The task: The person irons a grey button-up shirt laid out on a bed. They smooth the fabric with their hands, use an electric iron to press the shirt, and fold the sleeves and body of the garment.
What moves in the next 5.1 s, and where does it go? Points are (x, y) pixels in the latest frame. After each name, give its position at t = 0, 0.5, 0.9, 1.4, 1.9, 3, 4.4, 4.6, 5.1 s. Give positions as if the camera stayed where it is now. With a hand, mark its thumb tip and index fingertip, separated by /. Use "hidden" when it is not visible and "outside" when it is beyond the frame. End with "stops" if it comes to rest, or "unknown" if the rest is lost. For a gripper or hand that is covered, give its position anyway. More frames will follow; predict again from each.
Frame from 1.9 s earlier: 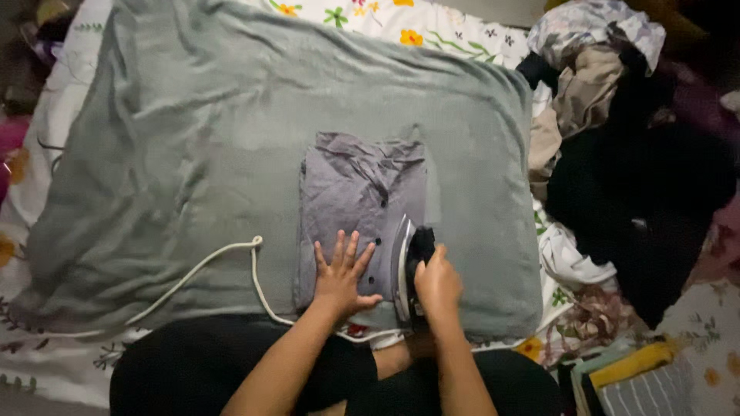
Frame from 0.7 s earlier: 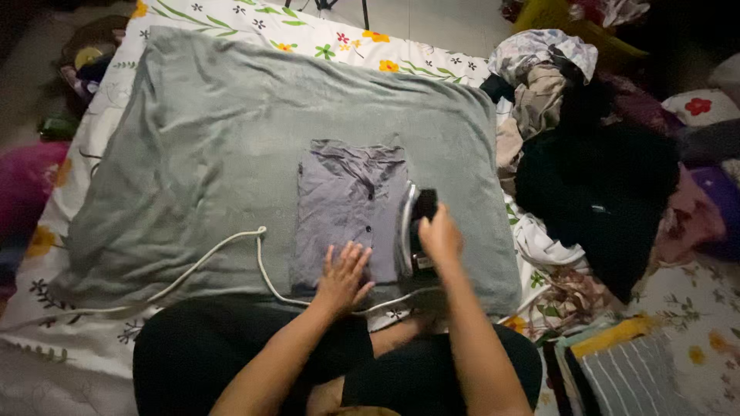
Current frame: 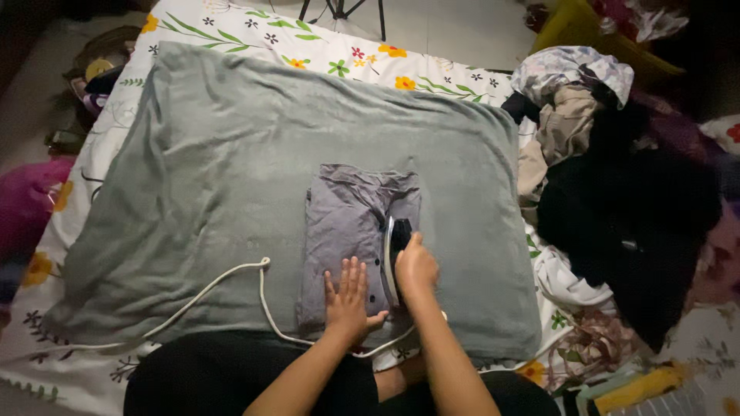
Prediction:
black and silver electric iron: (398, 260) (400, 258) (412, 278) (338, 253) (334, 273) (326, 251) (323, 230) (319, 263) (314, 281)
left hand: (386, 313)/(361, 262) (387, 317)/(365, 265) (310, 296)/(292, 290) (303, 306)/(295, 303) (306, 313)/(293, 303) (296, 316)/(290, 306) (298, 314)/(289, 305) (295, 315)/(283, 305) (268, 286)/(270, 282)
right hand: (403, 249)/(418, 238) (415, 244)/(423, 239) (415, 261)/(430, 244) (340, 238)/(354, 229) (339, 261)/(352, 248) (329, 236)/(339, 225) (324, 217)/(337, 208) (323, 255)/(337, 244) (319, 270)/(330, 258)

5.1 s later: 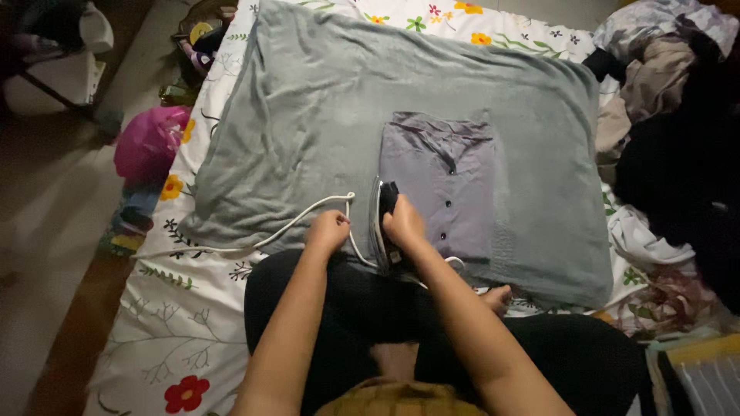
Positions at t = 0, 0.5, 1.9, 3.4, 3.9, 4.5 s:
black and silver electric iron: (385, 224) (379, 219) (381, 237) (392, 208) (398, 234) (402, 234)
left hand: (346, 224)/(346, 223) (344, 223)/(346, 218) (350, 223)/(353, 217) (368, 252)/(374, 210) stops
right hand: (390, 213)/(400, 205) (382, 209)/(393, 199) (386, 233)/(400, 221) (401, 195)/(410, 186) (404, 222)/(417, 211) (410, 229)/(425, 218)

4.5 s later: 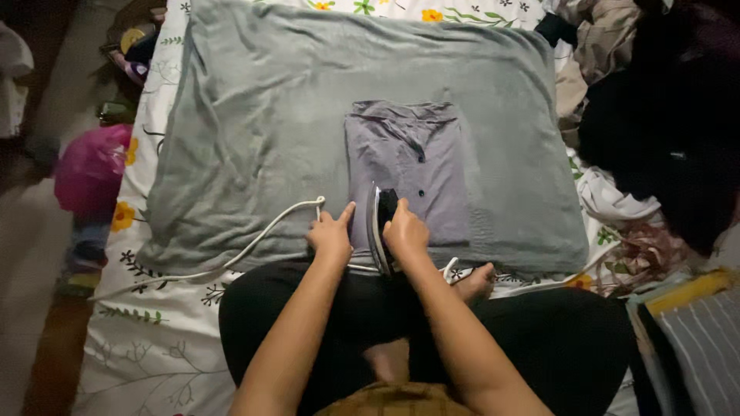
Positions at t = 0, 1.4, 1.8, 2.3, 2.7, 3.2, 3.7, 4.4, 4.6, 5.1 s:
black and silver electric iron: (383, 228) (392, 214) (389, 178) (386, 167) (387, 183) (384, 158) (377, 157) (364, 148) (360, 145) (360, 140)
left hand: (347, 249)/(351, 206) (341, 234)/(355, 203) (348, 248)/(354, 200) (347, 250)/(353, 201) (340, 244)/(353, 199) (344, 251)/(353, 200) (339, 243)/(353, 201) (335, 234)/(352, 198) stops
right hand: (390, 222)/(404, 208) (403, 203)/(418, 192) (401, 165)/(414, 157) (399, 152)/(414, 140) (395, 170)/(410, 161) (394, 146)/(405, 138) (382, 143)/(393, 134) (369, 134)/(379, 126) (368, 131)/(375, 124) (367, 122)/(375, 114)

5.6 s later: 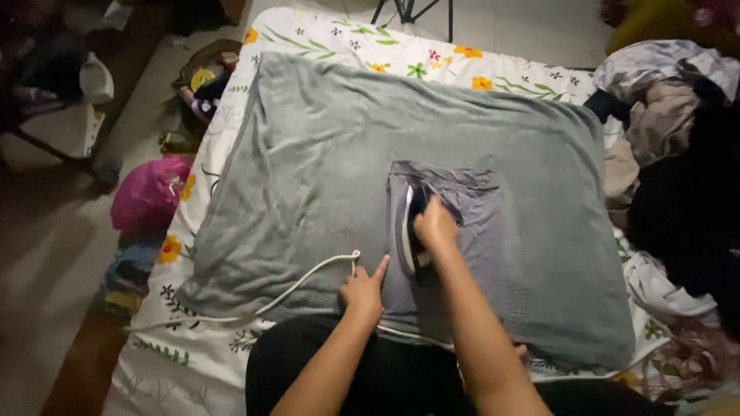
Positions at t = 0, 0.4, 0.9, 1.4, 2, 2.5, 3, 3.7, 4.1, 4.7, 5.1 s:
black and silver electric iron: (415, 228) (414, 211) (434, 239) (437, 247) (431, 257) (430, 243) (430, 243) (430, 247) (442, 210) stops
left hand: (379, 309)/(385, 256) (380, 315)/(387, 259) (381, 313)/(389, 257) (382, 312)/(390, 257) (387, 313)/(393, 256) (399, 221)/(399, 202) (399, 223)/(399, 202) (403, 256)/(401, 231) stops
right hand: (422, 216)/(434, 206) (425, 194)/(433, 187) (442, 224)/(459, 222) (444, 231)/(463, 230) (428, 236)/(448, 233) (453, 200)/(457, 201) (464, 192)/(470, 192) (429, 245)/(446, 233) (447, 199)/(467, 199) (455, 197)/(474, 196) (455, 204)/(474, 206)

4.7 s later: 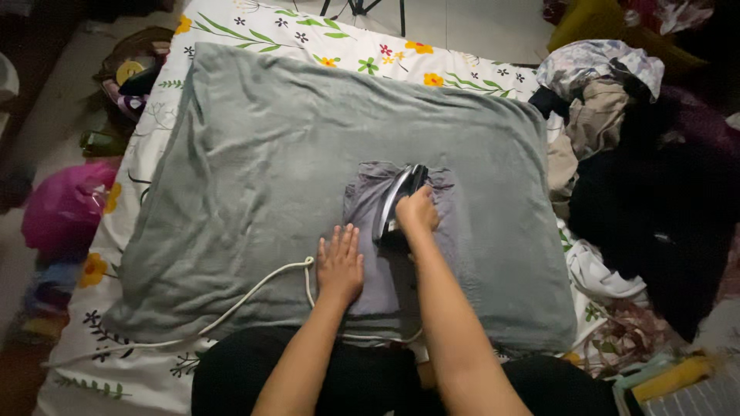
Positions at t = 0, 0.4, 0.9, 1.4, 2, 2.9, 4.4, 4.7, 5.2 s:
black and silver electric iron: (399, 206) (399, 210) (397, 215) (390, 226) (390, 235) (368, 203) (389, 279) (463, 257) (417, 250)
left hand: (360, 257)/(354, 228) (361, 255)/(354, 227) (362, 257)/(354, 228) (360, 257)/(352, 229) (362, 257)/(354, 228) (352, 255)/(342, 227) (342, 310)/(328, 310) (403, 332)/(404, 295) (402, 354)/(409, 309)
right hand: (407, 194)/(426, 192) (407, 201)/(426, 202) (403, 212)/(421, 210) (396, 223)/(420, 215) (394, 229)/(415, 220) (374, 194)/(389, 184) (398, 274)/(411, 254) (472, 249)/(475, 228) (434, 243)/(422, 233)

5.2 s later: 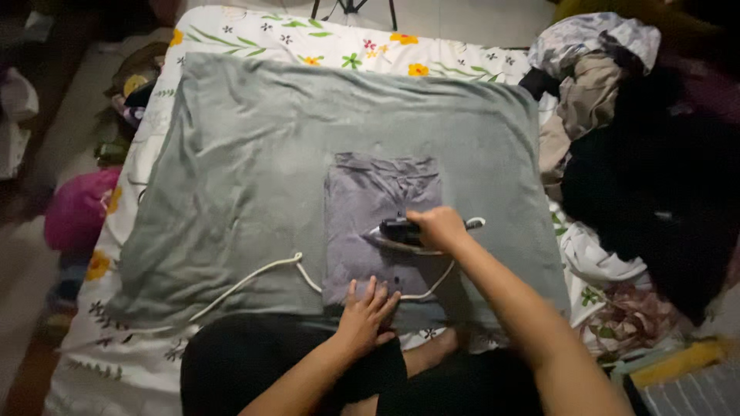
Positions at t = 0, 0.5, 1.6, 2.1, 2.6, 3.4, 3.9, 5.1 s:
black and silver electric iron: (405, 236) (426, 221) (248, 212) (263, 224) stops
grey button-up shirt: (383, 226) (383, 226) (383, 226) (383, 226) (382, 231) (418, 230) (473, 211) (401, 214)
left hand: (392, 337)/(396, 292) (390, 332)/(394, 300) (113, 307)/(103, 314) (155, 272)/(115, 259) (405, 312)/(407, 277) (443, 208)/(446, 211) (427, 117)/(431, 118) (345, 265)/(341, 268)
right hand: (422, 229)/(410, 219) (439, 213)/(440, 199) (262, 204)/(266, 202) (313, 229)/(315, 216) (418, 279)/(429, 284) (440, 274)/(446, 264) (553, 166)/(535, 140) (439, 270)/(456, 266)

